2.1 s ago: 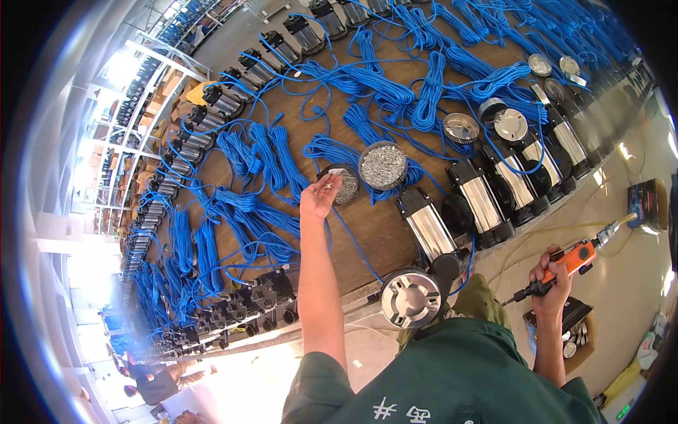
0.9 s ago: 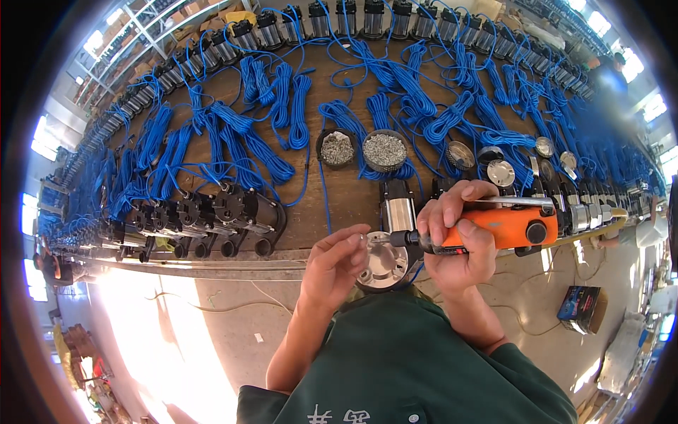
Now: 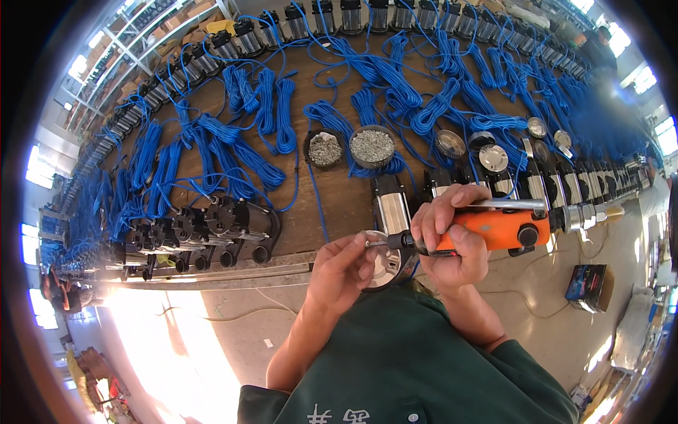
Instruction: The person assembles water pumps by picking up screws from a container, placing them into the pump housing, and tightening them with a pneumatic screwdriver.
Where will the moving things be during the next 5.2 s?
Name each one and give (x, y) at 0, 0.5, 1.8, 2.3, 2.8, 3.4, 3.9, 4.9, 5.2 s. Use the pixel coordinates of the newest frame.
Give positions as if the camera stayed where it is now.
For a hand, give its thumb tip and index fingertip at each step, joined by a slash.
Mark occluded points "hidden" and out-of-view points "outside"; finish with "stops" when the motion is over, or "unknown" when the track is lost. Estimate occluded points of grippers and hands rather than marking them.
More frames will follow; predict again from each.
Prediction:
orange pneumatic screwdriver: (496, 230) (487, 253) (447, 274) (470, 262) (456, 261) (465, 256) (443, 230) (433, 231) (432, 251)
water pump with silver strainer base: (381, 262) (379, 254) (369, 258) stops
few small silver screws: (370, 244) hidden hidden hidden (357, 280) (355, 275) (365, 238) (349, 260) (342, 268)
left hand: (357, 234)/(374, 239) (394, 279)/(399, 255) (388, 284)/(350, 238) (313, 278)/(313, 267) (321, 269)/(348, 262) (340, 266)/(357, 273) (356, 238)/(363, 232) (305, 253)/(309, 242) (322, 262)/(335, 264)
right hand: (455, 231)/(461, 198) (452, 258)/(457, 232) (401, 270)/(402, 254) (423, 260)/(429, 233) (413, 271)/(410, 240) (422, 265)/(420, 236) (398, 229)/(404, 204) (384, 233)/(387, 201) (391, 259)/(384, 226)

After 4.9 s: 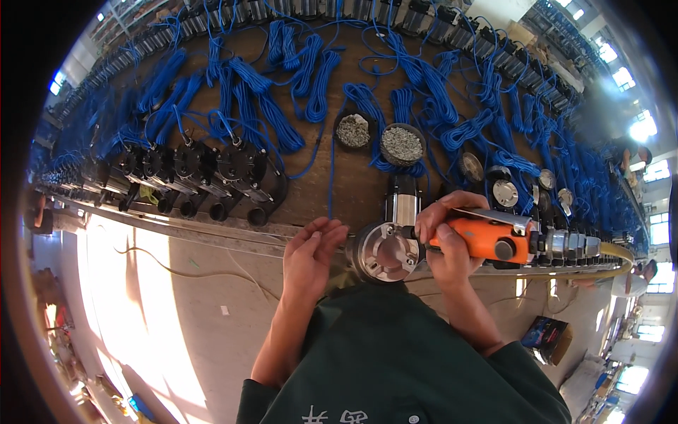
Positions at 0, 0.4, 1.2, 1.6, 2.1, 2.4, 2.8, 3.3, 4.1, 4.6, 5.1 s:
orange pneumatic screwdriver: (485, 238) (488, 255) (467, 271) (439, 285) (533, 230) (478, 212) stops
water pump with silver strainer base: (386, 252) (386, 252) (386, 252) (383, 249) (402, 253) (401, 253) (381, 241) (316, 188) (299, 173) stops
steel and black water pump with white impeller and blue cord: (403, 206) (403, 206) (403, 206) (403, 206) (403, 206) (403, 206) (403, 206) (403, 206) (400, 211) (457, 279) (450, 274)
left hand: (319, 228)/(325, 218) (345, 242)/(357, 248) (378, 284)/(378, 258) (378, 284)/(376, 251) (403, 281)/(404, 234) (392, 284)/(406, 238) (382, 271)/(370, 218) (304, 240)/(313, 242) (341, 261)/(348, 270) (349, 186)/(347, 196) (375, 209)/(367, 194)
right hand: (437, 228)/(451, 199) (448, 255)/(449, 221) (424, 268)/(432, 245) (392, 279)/(397, 265) (523, 213)/(519, 204) (471, 204)/(467, 204) (417, 247)/(405, 257) (307, 189)/(328, 165) (397, 254)/(403, 239) (514, 256)/(500, 256) (496, 259)/(484, 256)

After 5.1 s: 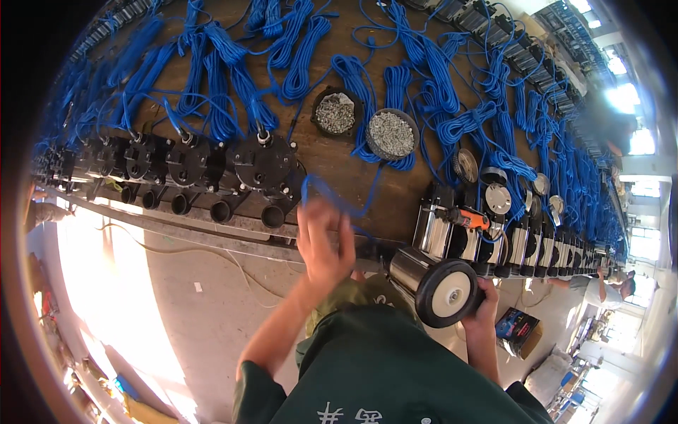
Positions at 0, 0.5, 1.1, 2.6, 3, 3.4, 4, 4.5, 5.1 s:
steel and black water pump with white impeller and blue cord: (429, 283) (441, 280) (423, 272) (414, 279) (415, 275) (422, 277) stops
round black pump cover plate: hidden hidden (325, 280) (378, 290) (416, 314) (416, 279) (425, 279) stops
left hand: (352, 218)/(344, 202) (359, 247)/(361, 229) (321, 287)/(314, 277) (358, 309)/(361, 291) (386, 318)/(389, 312) (400, 291)/(389, 264) (426, 306)/(431, 261) (423, 302)/(432, 266) (471, 353)/(474, 305)
right hand: (480, 279)/(468, 274) (498, 279)/(480, 271) (476, 270)/(458, 262) (449, 272)/(447, 261) (451, 275)/(449, 262) (450, 276)/(450, 262) (450, 276)/(450, 261) (450, 277)/(449, 262) (474, 226)/(465, 224)

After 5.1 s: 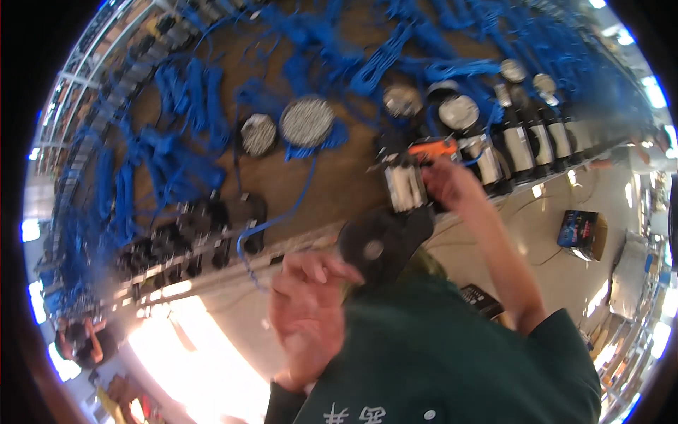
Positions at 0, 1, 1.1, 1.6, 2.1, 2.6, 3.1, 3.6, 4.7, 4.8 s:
orange pneumatic screwdriver: (432, 149) (524, 178) (539, 194) (595, 265) (584, 277) (571, 266) (575, 260) (555, 241) (503, 218) (478, 210)
handful of silver screws: hidden hidden (288, 125) (296, 129) (290, 129) (292, 135) (293, 144) (296, 155) (369, 234) (374, 221)
left hand: (333, 342)/(326, 284) (293, 120)/(295, 113) (287, 121)/(292, 115) (279, 118)/(293, 119) (278, 117)/(288, 118) (287, 183)/(279, 186) (292, 148)/(287, 157) (289, 149)/(296, 140) (365, 223)/(368, 230) (366, 206)/(371, 216)
right hand: (435, 157)/(428, 160) (538, 172)/(524, 151) (551, 189)/(543, 164) (584, 252)/(602, 213) (571, 274)/(588, 233) (556, 265)/(569, 226) (553, 259)/(568, 219) (534, 228)/(543, 186) (452, 220)/(454, 175) (426, 209)/(430, 175)

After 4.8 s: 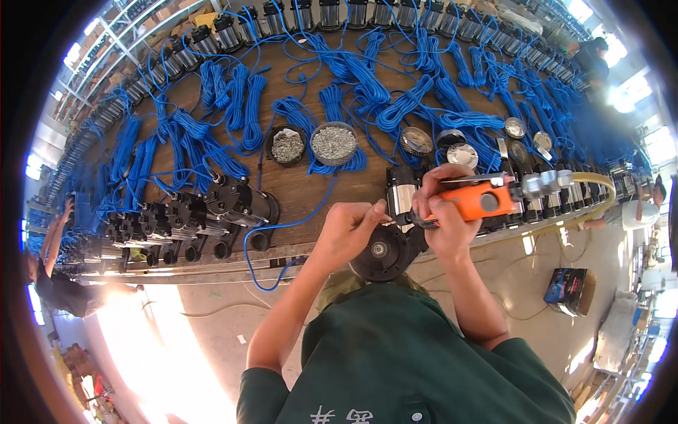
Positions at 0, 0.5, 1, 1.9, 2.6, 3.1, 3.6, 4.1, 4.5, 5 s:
orange pneumatic screwdriver: (472, 201) (431, 198) (429, 199) (446, 208) (444, 249) (446, 250) (452, 259) (438, 269) (408, 290) (420, 282)
handful of silver screws: (386, 222) hidden hidden hidden (349, 286) (359, 281) (366, 276) hidden hidden hidden
left hand: (382, 205)/(382, 221) (383, 280)/(352, 221) (385, 279)/(355, 228) (368, 269)/(344, 237) (338, 279)/(352, 275) (347, 279)/(355, 277) (352, 269)/(367, 275) (381, 281)/(379, 267) (383, 278)/(377, 262) (355, 276)/(349, 263)
right hand: (433, 201)/(439, 174) (390, 205)/(389, 182) (388, 208)/(386, 184) (401, 213)/(399, 181) (405, 261)/(407, 229) (406, 262)/(406, 231) (410, 267)/(417, 242) (397, 272)/(397, 252) (374, 287)/(370, 276) (384, 282)/(375, 264)

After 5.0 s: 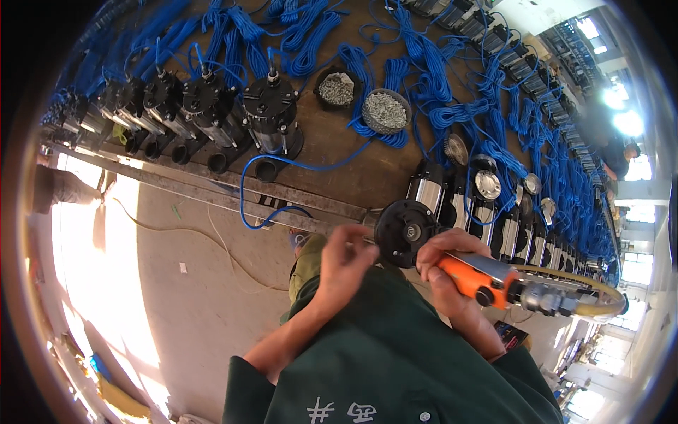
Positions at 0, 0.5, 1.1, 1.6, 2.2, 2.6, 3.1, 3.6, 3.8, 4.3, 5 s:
orange pneumatic screwdriver: (475, 279) (515, 247) (528, 241) (488, 208) (473, 207) (540, 233) (549, 262) (497, 296) (485, 304) (491, 287) (523, 261)
handful of silver screws: hidden (378, 233) (397, 228) (403, 203) (407, 206) (410, 208) (425, 232) hidden hidden hidden hidden
left hand: (372, 249)/(370, 233) (350, 218)/(362, 213) (386, 216)/(395, 220) (402, 192)/(402, 202) (392, 192)/(394, 192) (400, 198)/(401, 205) (419, 225)/(415, 229) (413, 271)/(418, 259) (409, 269)/(407, 252) (397, 258)/(392, 242) (376, 228)/(382, 225)
right hand: (434, 267)/(436, 245) (469, 239)/(491, 213) (494, 234)/(505, 207) (452, 198)/(467, 177) (431, 198)/(442, 175) (510, 222)/(519, 187) (524, 254)/(540, 226) (465, 279)/(477, 268) (455, 283)/(465, 273) (459, 272)/(469, 257) (486, 256)/(501, 229)

